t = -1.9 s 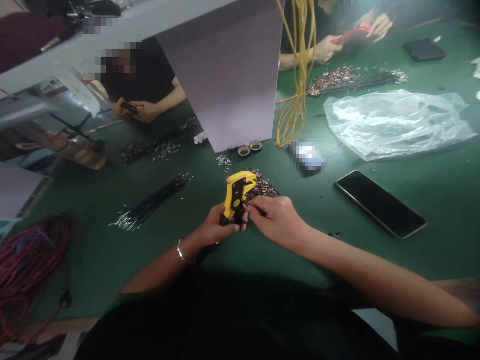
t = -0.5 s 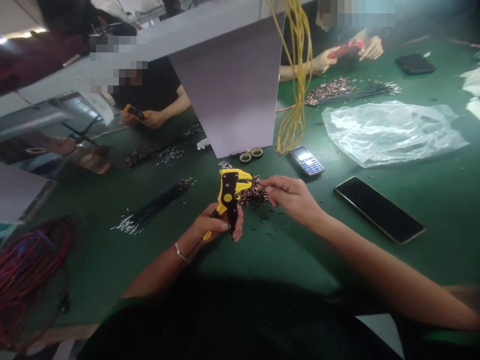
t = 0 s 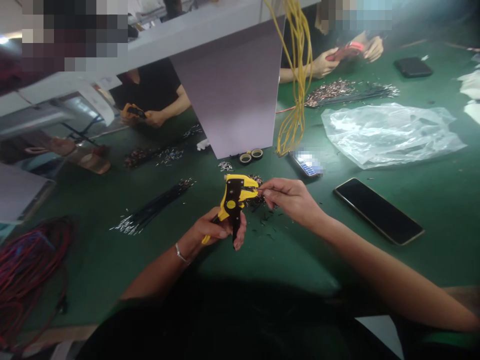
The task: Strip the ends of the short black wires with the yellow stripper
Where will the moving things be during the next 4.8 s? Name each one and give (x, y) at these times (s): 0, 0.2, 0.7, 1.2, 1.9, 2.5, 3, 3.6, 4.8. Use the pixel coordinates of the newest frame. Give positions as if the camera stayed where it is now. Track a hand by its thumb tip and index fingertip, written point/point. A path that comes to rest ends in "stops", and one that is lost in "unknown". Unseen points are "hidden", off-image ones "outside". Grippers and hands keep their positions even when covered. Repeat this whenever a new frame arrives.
yellow and black wire stripper: (232, 203) (231, 203) (231, 203) (230, 203) (228, 201) (220, 191) (227, 195) (227, 194) (234, 202)
short black wire: (265, 194) (265, 194) (264, 193) (264, 192) (263, 190) (259, 208) (251, 219) hidden hidden
short black wire: hidden hidden hidden hidden hidden hidden hidden (256, 212) (270, 216)
left hand: (225, 238)/(244, 225) (226, 238)/(244, 224) (229, 237)/(243, 225) (236, 234)/(241, 226) (236, 232)/(238, 226) (231, 219)/(233, 207) (239, 222)/(239, 213) (239, 219)/(235, 210) (241, 236)/(249, 214)
right hand: (265, 193)/(259, 197) (263, 194)/(260, 200) (263, 194)/(259, 200) (262, 192)/(259, 197) (261, 191)/(260, 196) (257, 206)/(255, 213) (251, 220)/(248, 228) (258, 210)/(258, 218) (259, 200)/(263, 214)

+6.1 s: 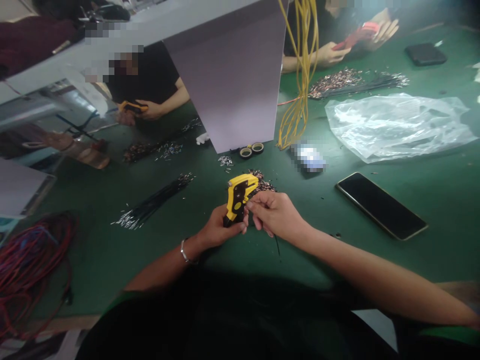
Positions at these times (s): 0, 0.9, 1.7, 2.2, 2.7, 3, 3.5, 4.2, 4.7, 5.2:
yellow and black wire stripper: (238, 200) (230, 193) (232, 196) (232, 197) (234, 198) (232, 198) (232, 198) (232, 199) (235, 199) (218, 185)
short black wire: (270, 230) (268, 204) (277, 198) (278, 200) (278, 201) (277, 201) (276, 199) (277, 196) (281, 200) (273, 201)
left hand: (248, 226)/(245, 224) (240, 224)/(241, 211) (226, 229)/(244, 215) (226, 230)/(246, 217) (228, 232)/(245, 218) (229, 232)/(244, 218) (236, 229)/(242, 221) (239, 230)/(241, 224) (237, 228)/(239, 222) (228, 214)/(233, 202)
right hand: (248, 205)/(253, 217) (256, 190)/(251, 199) (262, 184)/(261, 187) (260, 185)/(261, 188) (260, 189)/(261, 191) (259, 189)/(260, 191) (259, 188)/(260, 189) (259, 186)/(262, 190) (256, 187)/(260, 191) (257, 193)/(259, 197)

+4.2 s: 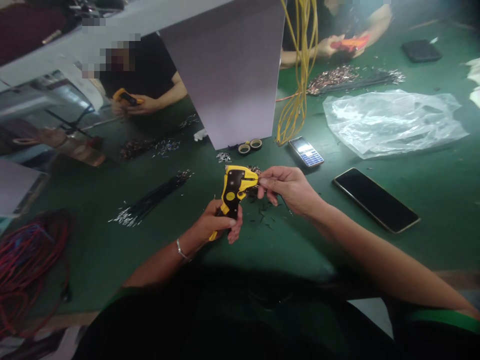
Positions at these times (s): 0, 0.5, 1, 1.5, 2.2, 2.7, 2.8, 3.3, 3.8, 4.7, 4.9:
yellow and black wire stripper: (231, 195) (234, 195) (217, 181) (227, 187) (225, 185) (227, 186) (226, 186) (232, 192) (235, 194) (239, 197) (239, 197)
short black wire: (275, 191) (279, 195) (272, 196) (253, 211) hidden hidden hidden hidden hidden hidden hidden
short black wire: hidden hidden hidden hidden (258, 199) (267, 190) (266, 189) (270, 206) (270, 222) (273, 228) (273, 229)
left hand: (238, 226)/(240, 219) (236, 224)/(238, 218) (227, 210)/(232, 198) (239, 213)/(237, 202) (238, 213)/(235, 202) (232, 215)/(239, 197) (231, 217)/(240, 197) (235, 227)/(246, 203) (239, 228)/(248, 207) (246, 222)/(245, 212) (247, 219)/(243, 213)
right hand: (258, 181)/(261, 186) (255, 182)/(258, 187) (256, 189)/(257, 193) (252, 211)/(251, 218) (256, 202)/(255, 210) (263, 184)/(256, 189) (264, 184)/(257, 188) (259, 193)/(261, 204) (253, 199)/(258, 210) (253, 203)/(256, 214) (253, 204)/(256, 213)

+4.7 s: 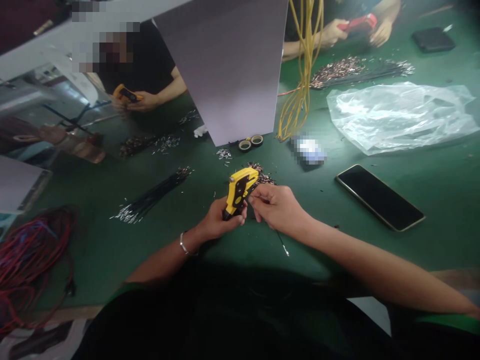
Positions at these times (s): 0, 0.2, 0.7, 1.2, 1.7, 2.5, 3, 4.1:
yellow and black wire stripper: (239, 194) (239, 194) (231, 188) (228, 188) (230, 190) stops
short black wire: (273, 226) (273, 227) (270, 213) (272, 187) (269, 184) stops
left hand: (246, 220)/(245, 209) (246, 217)/(243, 210) (243, 212)/(241, 207) (230, 221)/(244, 205) (224, 225)/(244, 210) (229, 227)/(243, 214) (237, 222)/(241, 214) (236, 221)/(240, 215)
right hand: (253, 200)/(256, 211) (253, 201)/(256, 211) (253, 197)/(253, 205) (268, 179)/(262, 183) (261, 180)/(258, 185) (261, 182)/(265, 197) (261, 182)/(259, 189) (255, 180)/(258, 187)

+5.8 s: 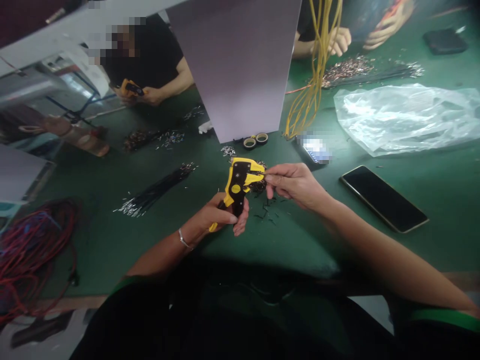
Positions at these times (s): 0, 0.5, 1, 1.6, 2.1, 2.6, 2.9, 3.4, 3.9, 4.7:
yellow and black wire stripper: (236, 188) (237, 187) (229, 180) (233, 181) (234, 183) (232, 180) (234, 183) (233, 184) (239, 188) (244, 192)
short black wire: (274, 182) (274, 182) (274, 181) (254, 205) hidden hidden hidden hidden hidden hidden
short black wire: hidden hidden hidden hidden (255, 206) (266, 184) (270, 176) (266, 183) (260, 196) (261, 197)
left hand: (237, 222)/(247, 211) (242, 217)/(242, 213) (232, 212)/(240, 200) (244, 207)/(242, 195) (242, 210)/(242, 198) (235, 210)/(243, 196) (229, 217)/(247, 200) (231, 221)/(246, 201) (240, 224)/(251, 204) (249, 225)/(251, 214)
right hand: (263, 178)/(259, 180) (262, 178)/(262, 183) (265, 177)/(260, 180) (253, 206)/(254, 217) (253, 206)/(256, 216) (265, 183)/(261, 191) (269, 175)/(261, 181) (265, 184)/(259, 192) (260, 193)/(258, 205) (259, 196)/(261, 208)

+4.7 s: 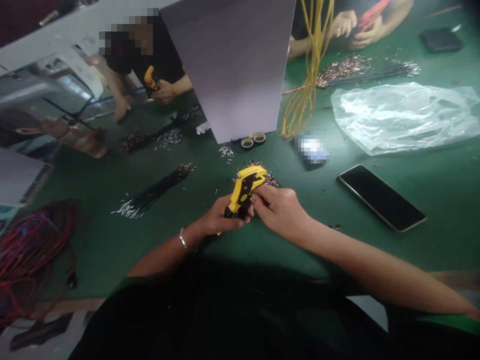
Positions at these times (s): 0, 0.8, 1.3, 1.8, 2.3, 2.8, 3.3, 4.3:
yellow and black wire stripper: (241, 193) (243, 193) (242, 191) (234, 188) (230, 183) (232, 184) (237, 187) (239, 189)
short black wire: (258, 198) (258, 198) (257, 195) (255, 190) (260, 185) (263, 184) (259, 193) (258, 198)
left hand: (247, 226)/(249, 215) (247, 221)/(247, 210) (251, 217)/(244, 211) (246, 215)/(246, 202) (240, 213)/(245, 196) (239, 208)/(246, 195) (236, 218)/(249, 200) (242, 225)/(249, 206)
right hand: (256, 196)/(258, 209) (256, 199)/(256, 207) (257, 198)/(253, 203) (258, 191)/(253, 198) (261, 186)/(258, 196) (262, 184)/(257, 192) (258, 191)/(251, 195) (256, 201)/(249, 197)

